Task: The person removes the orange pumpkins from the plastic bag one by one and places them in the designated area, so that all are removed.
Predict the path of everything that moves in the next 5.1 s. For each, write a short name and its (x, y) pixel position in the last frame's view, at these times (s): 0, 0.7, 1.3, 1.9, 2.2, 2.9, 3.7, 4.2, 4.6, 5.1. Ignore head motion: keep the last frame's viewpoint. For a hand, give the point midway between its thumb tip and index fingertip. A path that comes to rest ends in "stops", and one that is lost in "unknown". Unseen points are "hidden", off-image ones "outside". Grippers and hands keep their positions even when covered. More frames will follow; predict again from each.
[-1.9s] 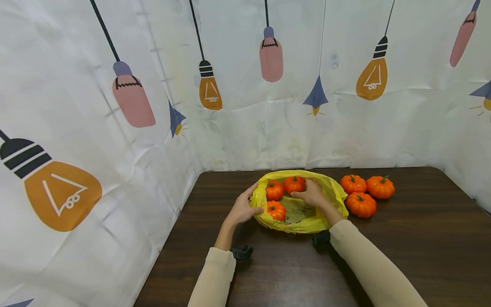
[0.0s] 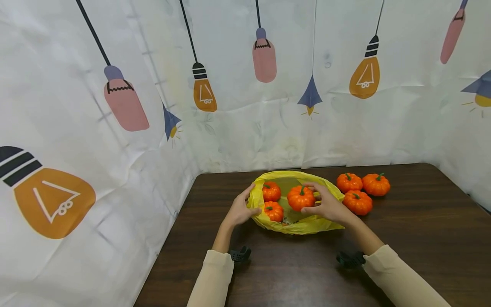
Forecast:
small orange pumpkin: (301, 199) (312, 200) (336, 197) (361, 196) (374, 195) (391, 199) (390, 205) stops
right hand: (296, 197) (309, 200) (335, 197) (362, 195) (373, 195) (392, 198) (390, 204) stops

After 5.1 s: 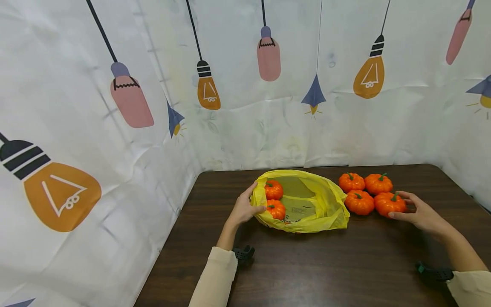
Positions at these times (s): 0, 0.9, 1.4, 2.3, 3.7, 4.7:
small orange pumpkin: (275, 210) (275, 210) (275, 210) (275, 210) (279, 206) (287, 205)
right hand: (392, 203) (337, 187) (294, 201) (270, 210) (275, 206) (284, 204)

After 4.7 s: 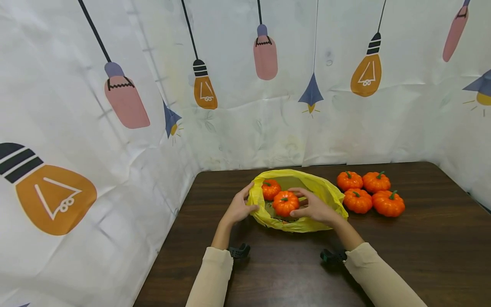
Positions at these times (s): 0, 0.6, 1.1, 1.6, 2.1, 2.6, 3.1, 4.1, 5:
small orange pumpkin: (285, 204) (293, 203) (304, 203) (321, 205) (342, 207) (360, 210) (367, 215) (369, 224) (369, 224)
right hand: (282, 203) (290, 203) (302, 204) (321, 205) (343, 208) (362, 211) (369, 215) (370, 222) (371, 223)

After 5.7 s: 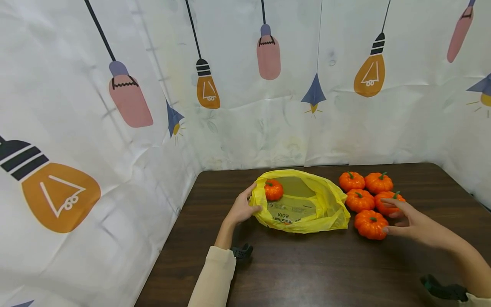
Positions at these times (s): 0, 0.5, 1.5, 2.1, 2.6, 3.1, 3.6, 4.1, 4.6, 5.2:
small orange pumpkin: (273, 190) (273, 190) (273, 190) (274, 189) (277, 190) (282, 193) (288, 196) (294, 198) (299, 198) (312, 201)
right hand: (379, 215) (325, 201) (270, 190) (266, 189) (270, 190) (277, 193) (283, 196) (288, 198) (294, 199) (308, 201)

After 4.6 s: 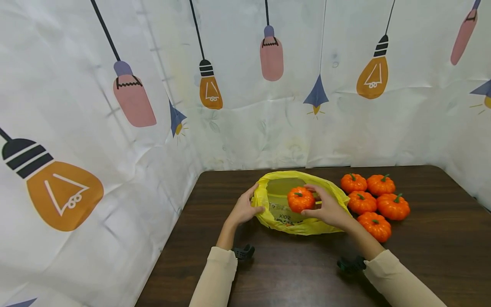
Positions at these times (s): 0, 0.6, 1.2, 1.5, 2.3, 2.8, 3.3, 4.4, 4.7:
small orange pumpkin: (301, 200) (314, 202) (334, 203) (347, 202) (387, 207) (404, 214) (411, 223) (409, 233) (409, 232)
right hand: (296, 200) (309, 203) (332, 203) (346, 203) (387, 206) (402, 213) (413, 222) (410, 230) (411, 231)

